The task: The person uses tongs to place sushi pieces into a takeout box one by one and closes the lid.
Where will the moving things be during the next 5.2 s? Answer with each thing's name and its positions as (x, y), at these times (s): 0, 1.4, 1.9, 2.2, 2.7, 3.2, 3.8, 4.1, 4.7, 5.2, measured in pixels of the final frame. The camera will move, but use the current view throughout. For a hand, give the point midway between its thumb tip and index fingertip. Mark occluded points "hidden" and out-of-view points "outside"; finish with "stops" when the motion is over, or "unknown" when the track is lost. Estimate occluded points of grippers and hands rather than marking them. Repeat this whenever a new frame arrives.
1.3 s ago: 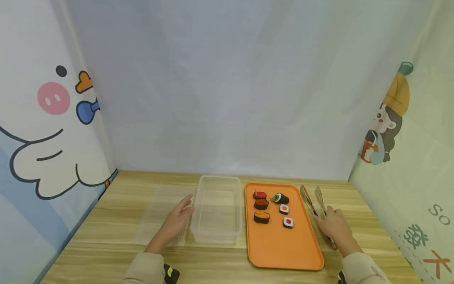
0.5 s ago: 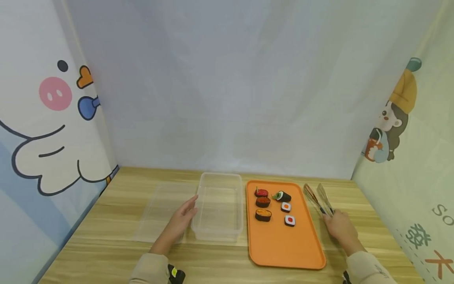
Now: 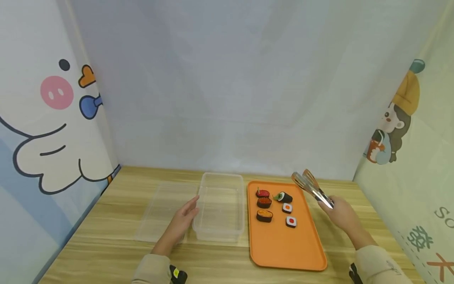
metal tongs: (318, 192) (284, 191) (271, 180) (252, 178) (237, 180) (237, 182) (269, 182) (282, 188) (288, 199) (286, 200)
red roe sushi with cucumber: (263, 193) (263, 188) (248, 176) (232, 176) (217, 180) (215, 193) stops
right hand: (313, 199) (286, 190) (274, 181) (258, 179) (242, 179) (242, 181) (272, 182) (284, 188) (289, 201) (289, 202)

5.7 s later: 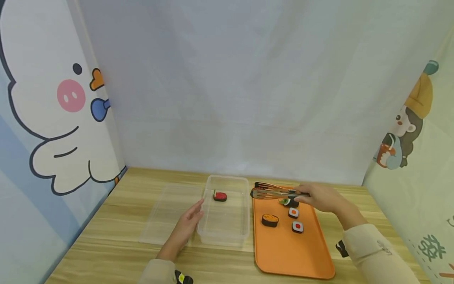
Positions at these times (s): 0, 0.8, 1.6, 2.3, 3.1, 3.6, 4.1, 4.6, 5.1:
metal tongs: (283, 192) (242, 195) (241, 195) (280, 198) (295, 218) (296, 215) (285, 201) (251, 205) (239, 213)
dark orange roe sushi: (258, 192) (221, 197) (214, 209) stops
light orange roe sushi: (270, 220) (270, 220) (270, 220) (270, 220) (270, 220) (273, 215) (259, 201) (227, 207) (217, 216)
right hand: (287, 192) (249, 194) (248, 195) (284, 198) (298, 218) (300, 216) (290, 202) (259, 205) (247, 209)

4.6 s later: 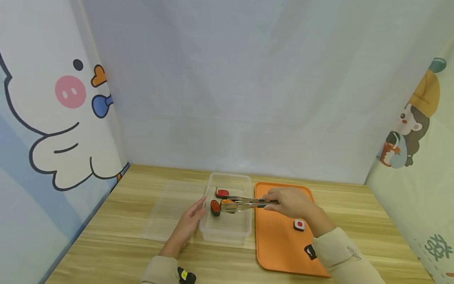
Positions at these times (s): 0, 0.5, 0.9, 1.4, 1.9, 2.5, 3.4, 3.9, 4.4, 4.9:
metal tongs: (252, 204) (239, 211) (240, 210) (265, 200) (303, 196) (314, 200) (287, 183) (261, 181) (261, 181) (275, 180)
light orange roe sushi: (228, 205) (217, 214) (215, 219) stops
seaweed cone hand roll: (293, 199) (293, 199) (293, 199) (293, 199) (293, 199) (293, 199) (264, 182) (241, 182) (242, 182) (239, 193)
right hand: (259, 203) (247, 207) (248, 209) (271, 203) (305, 196) (315, 201) (290, 184) (265, 181) (265, 182) (278, 183)

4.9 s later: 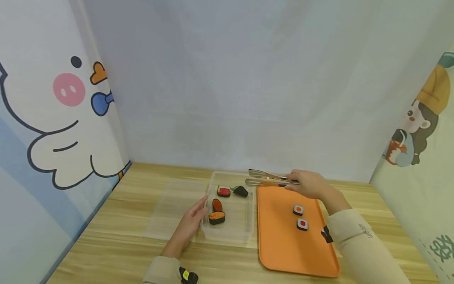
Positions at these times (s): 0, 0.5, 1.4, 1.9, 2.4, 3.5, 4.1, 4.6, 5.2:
metal tongs: (276, 179) (307, 193) (322, 212) (311, 204) (279, 193) (278, 192) (315, 209) (327, 224) (324, 222)
maki roll with orange center: (299, 210) (299, 210) (298, 209) (285, 199) (254, 190) (230, 216) stops
right hand: (279, 181) (308, 195) (322, 214) (312, 205) (284, 193) (281, 192) (316, 210) (327, 225) (323, 223)

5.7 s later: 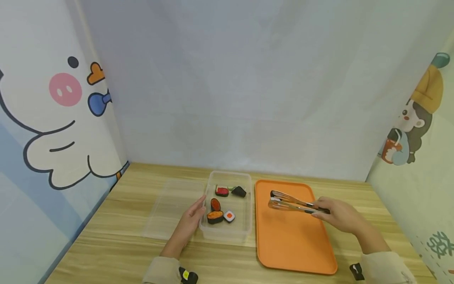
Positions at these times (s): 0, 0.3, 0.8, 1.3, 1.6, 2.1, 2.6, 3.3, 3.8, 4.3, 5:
metal tongs: (301, 205) (284, 195) (261, 192) (262, 191) (275, 191) (308, 198) (332, 203) (336, 209) (338, 215) (339, 223) (339, 223)
maki roll with red center: (275, 201) (259, 192) (238, 190) (240, 201) stops
right hand: (303, 208) (287, 197) (266, 193) (267, 193) (277, 195) (306, 202) (327, 208) (332, 211) (333, 214) (320, 202) (221, 186)

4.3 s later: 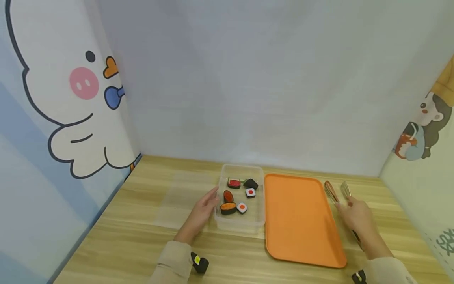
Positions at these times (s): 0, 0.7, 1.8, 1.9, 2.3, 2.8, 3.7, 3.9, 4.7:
clear plastic lid: (187, 200) (187, 200) (187, 200) (187, 200) (189, 200) (184, 203) (185, 189) (199, 187) (249, 174)
left hand: (215, 189) (178, 185) (170, 190) (170, 190) (170, 190) (166, 191) (164, 176) (176, 171) (220, 168)
right hand: (330, 196) (233, 178) (197, 195) (199, 194) (203, 193) (203, 193) (207, 177) (219, 173) (264, 170)

